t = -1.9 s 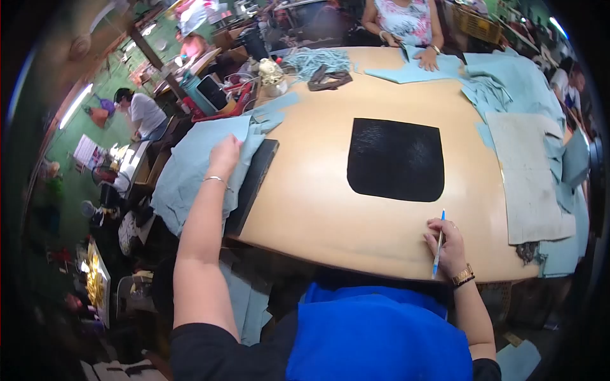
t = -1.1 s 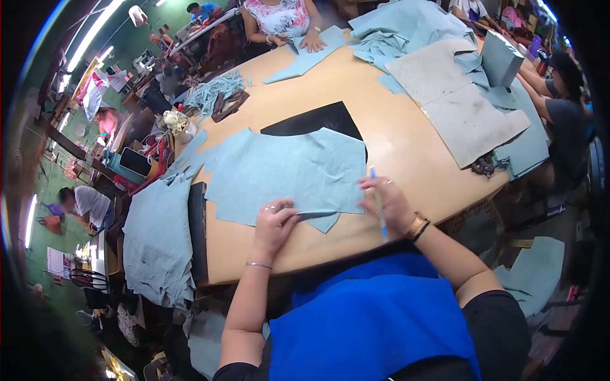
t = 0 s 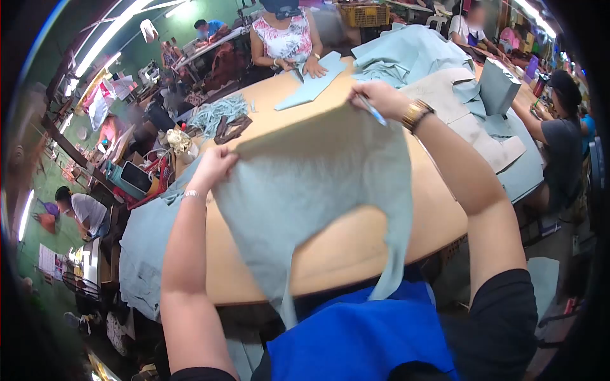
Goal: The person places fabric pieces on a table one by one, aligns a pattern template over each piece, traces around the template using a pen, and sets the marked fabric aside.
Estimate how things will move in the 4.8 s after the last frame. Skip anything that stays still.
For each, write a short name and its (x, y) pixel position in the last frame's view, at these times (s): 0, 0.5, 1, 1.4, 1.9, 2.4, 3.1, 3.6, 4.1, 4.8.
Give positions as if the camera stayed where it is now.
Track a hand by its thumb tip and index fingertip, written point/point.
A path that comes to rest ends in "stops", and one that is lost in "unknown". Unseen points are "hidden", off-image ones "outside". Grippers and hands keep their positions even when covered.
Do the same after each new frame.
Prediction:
blue ballpoint pen: (371, 110) (389, 94) (407, 229) (476, 194) (496, 161) (516, 116) (457, 165) (415, 193) (411, 202) (403, 193)
cardboard pattern template: (462, 119) (462, 119) (462, 119) (462, 119) (442, 135) (443, 117) (326, 176) (326, 214) (320, 216) (318, 218)
light blue fabric piece: (310, 176) (287, 96) (316, 204) (338, 219) (318, 223) (248, 199) stops
left hand: (234, 158)/(235, 161) (220, 137)/(217, 128) (276, 257)/(277, 251) (296, 273)/(297, 261) (307, 279)/(305, 263) (281, 275)/(266, 260) (250, 208)/(265, 198) (259, 234)/(252, 228) (255, 243)/(242, 232) (251, 247)/(240, 237)
right hand: (354, 100)/(353, 99) (375, 80)/(370, 74) (401, 218)/(399, 216) (480, 175)/(484, 169) (490, 160)/(498, 164) (501, 93)/(501, 84) (401, 113)/(387, 91) (397, 187)/(405, 169) (392, 194)/(401, 174) (388, 194)/(398, 177)

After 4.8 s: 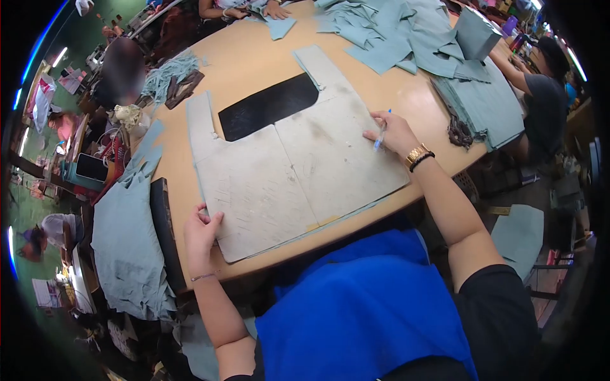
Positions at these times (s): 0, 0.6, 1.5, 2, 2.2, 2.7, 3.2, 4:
blue ballpoint pen: (381, 133) (385, 132) (391, 136) (390, 136) (391, 135) (412, 123) (409, 118) (295, 111)
left hand: (220, 215)/(206, 206) (215, 212)/(204, 203) (215, 214)/(203, 203) (215, 205)/(201, 193) (249, 167)/(238, 147) (267, 151)/(264, 130) (263, 148)/(267, 140) (283, 157)/(271, 142)
right hand: (365, 135)/(373, 117) (373, 134)/(373, 121) (371, 134)/(373, 122) (371, 135)/(374, 123) (372, 132)/(376, 122) (404, 102)/(383, 110) (393, 106)/(386, 107) (277, 122)/(279, 121)

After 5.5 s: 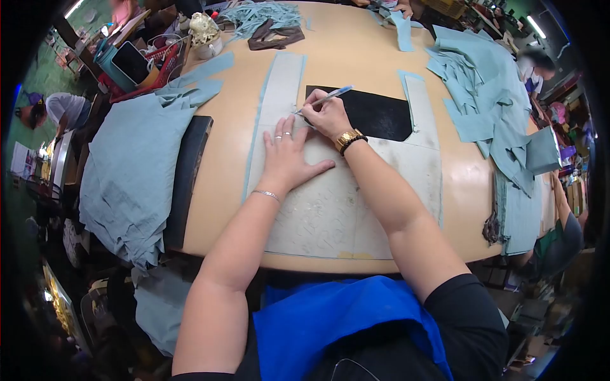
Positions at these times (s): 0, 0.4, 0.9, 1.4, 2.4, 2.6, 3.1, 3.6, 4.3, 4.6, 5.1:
blue ballpoint pen: (325, 98) (323, 100) (322, 98) (441, 133) (440, 134) (438, 135) (439, 136) (451, 181) (503, 210) (522, 222) (443, 189)
cardboard pattern template: (348, 195) (348, 196) (344, 191) (347, 192) (350, 198) (351, 198) (356, 201) (361, 204) (429, 172) (480, 154) (486, 153)
light blue fabric piece: (251, 162) (251, 162) (251, 162) (251, 162) (251, 162) (251, 162) (251, 162) (251, 162) (308, 207) (318, 217) (138, 300)
right hand: (304, 107)/(308, 107) (304, 108)/(307, 108) (304, 110)/(308, 108) (425, 130)/(424, 131) (424, 132)/(424, 134) (422, 133)/(423, 134) (422, 133)/(423, 134) (449, 165)/(451, 162) (520, 202)/(522, 194) (523, 208)/(538, 204) (431, 181)/(439, 163)

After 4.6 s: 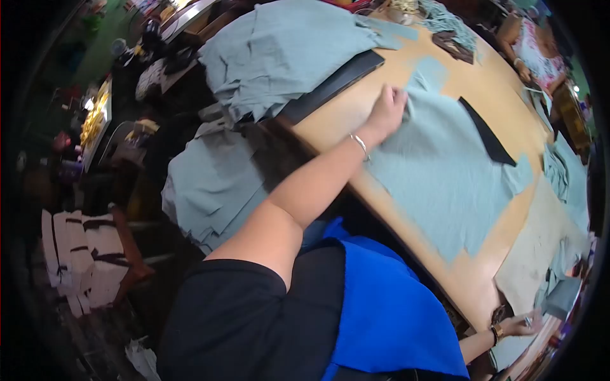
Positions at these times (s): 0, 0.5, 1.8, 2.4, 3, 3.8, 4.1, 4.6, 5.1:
blue ballpoint pen: (527, 322) (503, 242) (494, 242) (495, 243) (487, 212) (496, 204) (547, 256) (567, 209) (590, 201)
light blue fabric piece: (443, 171) (204, 138) (327, 223) stops
light blue fabric piece: (281, 52) (281, 52) (291, 43) (343, 35) (396, 132) (420, 141) (466, 201) (473, 149) (562, 96)
left hand: (407, 96)/(399, 93) (128, 154)/(134, 148) (285, 63)/(277, 59) outside (416, 208)/(428, 181) (435, 180)/(441, 176) (427, 202)/(436, 191) (482, 69)/(476, 71) (516, 36)/(513, 33)
right hand: (537, 309)/(544, 318) (499, 229)/(512, 222) (490, 234)/(503, 226) (491, 234)/(503, 228) (481, 205)/(494, 200) (492, 196)/(497, 192) (542, 238)/(549, 234) (568, 195)/(567, 188) unknown

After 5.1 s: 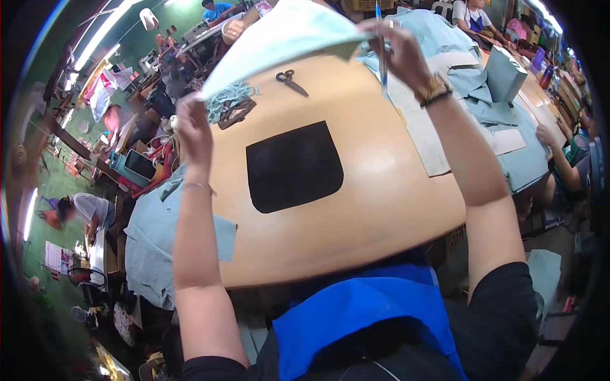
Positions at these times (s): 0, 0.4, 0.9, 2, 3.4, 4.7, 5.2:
blue ballpoint pen: (381, 48) (396, 174) (494, 79) (399, 173) (447, 155) (550, 150) (449, 135)
cardboard pattern template: (448, 119) (448, 119) (448, 119) (448, 119) (448, 119) (443, 122) (340, 184)
light blue fabric piece: (286, 43) (305, 160) (308, 142) (311, 167) (333, 191) (266, 127) (266, 127)
left hand: (201, 99)/(201, 96) (271, 214)/(272, 208) (161, 176)/(168, 172) (264, 218)/(265, 213) (320, 241)/(305, 208) (322, 245)/(322, 234) (258, 195)/(253, 186)
right hand: (371, 38)/(361, 27) (390, 166)/(384, 164) (424, 38)/(410, 31) (394, 167)/(388, 164) (436, 153)/(445, 142) (515, 92)/(515, 74) (417, 129)/(412, 116)

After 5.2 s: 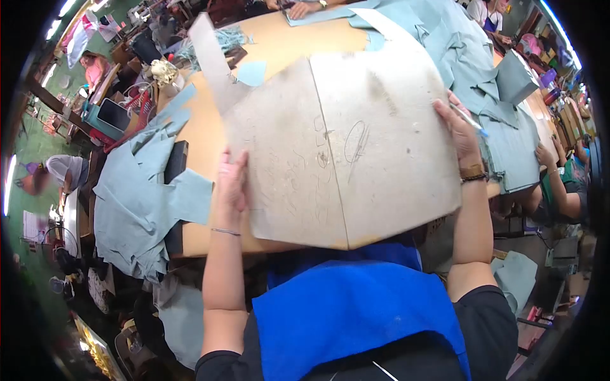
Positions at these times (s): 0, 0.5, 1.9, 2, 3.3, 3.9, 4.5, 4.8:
blue ballpoint pen: (467, 119) (416, 145) (420, 139) (420, 142) (422, 144) (419, 144) (393, 117) (343, 100)
cardboard pattern template: (338, 148) (323, 161) (320, 159) (318, 158) (321, 161) (323, 160) stops
left hand: (243, 150)/(237, 140) (245, 164)/(232, 156) (240, 159)/(229, 150) (242, 160)/(230, 150) (240, 160)/(224, 155) (240, 163)/(227, 150) (306, 131)/(300, 112) (305, 131)/(299, 113)
right hand: (437, 104)/(430, 89) (397, 136)/(406, 120) (403, 136)/(408, 127) (403, 137)/(408, 127) (405, 138)/(408, 128) (407, 139)/(410, 130) (374, 111)/(371, 107) (323, 103)/(324, 103)

